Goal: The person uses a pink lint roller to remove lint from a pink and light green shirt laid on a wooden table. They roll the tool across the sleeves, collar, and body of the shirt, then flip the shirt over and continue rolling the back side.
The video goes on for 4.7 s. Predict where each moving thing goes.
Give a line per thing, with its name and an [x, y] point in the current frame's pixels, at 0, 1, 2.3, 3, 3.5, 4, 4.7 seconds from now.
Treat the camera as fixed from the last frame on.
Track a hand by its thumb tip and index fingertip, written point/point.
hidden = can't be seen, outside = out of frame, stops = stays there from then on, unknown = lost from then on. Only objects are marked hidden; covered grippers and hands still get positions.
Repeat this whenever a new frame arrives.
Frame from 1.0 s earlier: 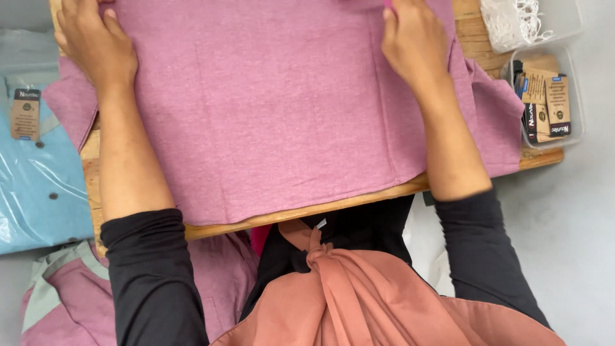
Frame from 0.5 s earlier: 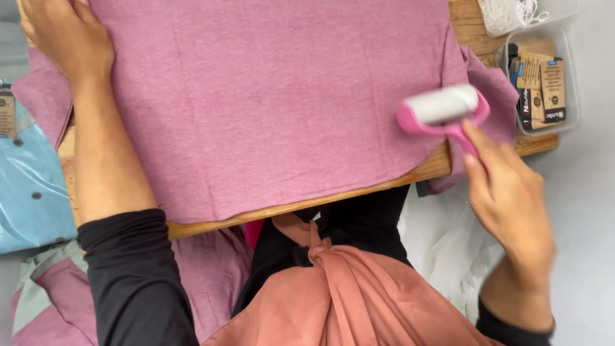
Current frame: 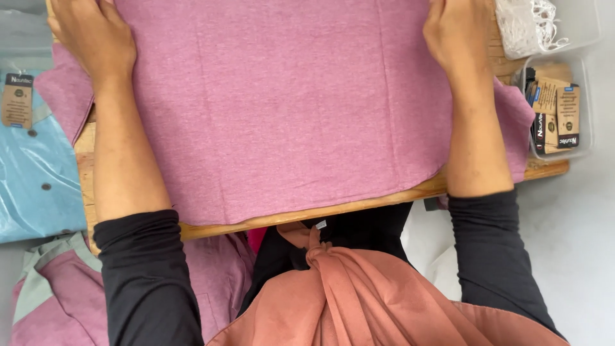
pink lint roller: [421, 71] outside outside [385, 134] [341, 153] [434, 156] [157, 196]
left hand: outside [105, 1]/outside outside outside/[86, 1] [124, 117]/[92, 84] [144, 173]/[121, 176] [60, 201]/[58, 182]
right hand: outside outside outside [430, 142]/[410, 129] [388, 172]/[364, 152] [487, 171]/[465, 151] [196, 195]/[171, 189]

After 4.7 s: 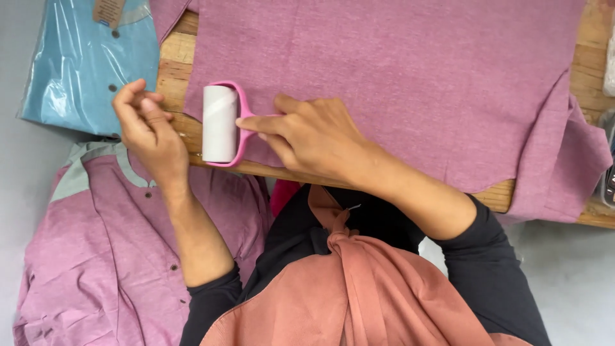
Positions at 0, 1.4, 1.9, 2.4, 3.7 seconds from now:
pink lint roller: [229, 124] [427, 120] outside [502, 68] [470, 88]
left hand: [140, 101]/[143, 84] outside outside outside outside
right hand: [264, 135]/[241, 122] [476, 147]/[448, 124] outside [539, 98]/[523, 71] [484, 140]/[484, 99]

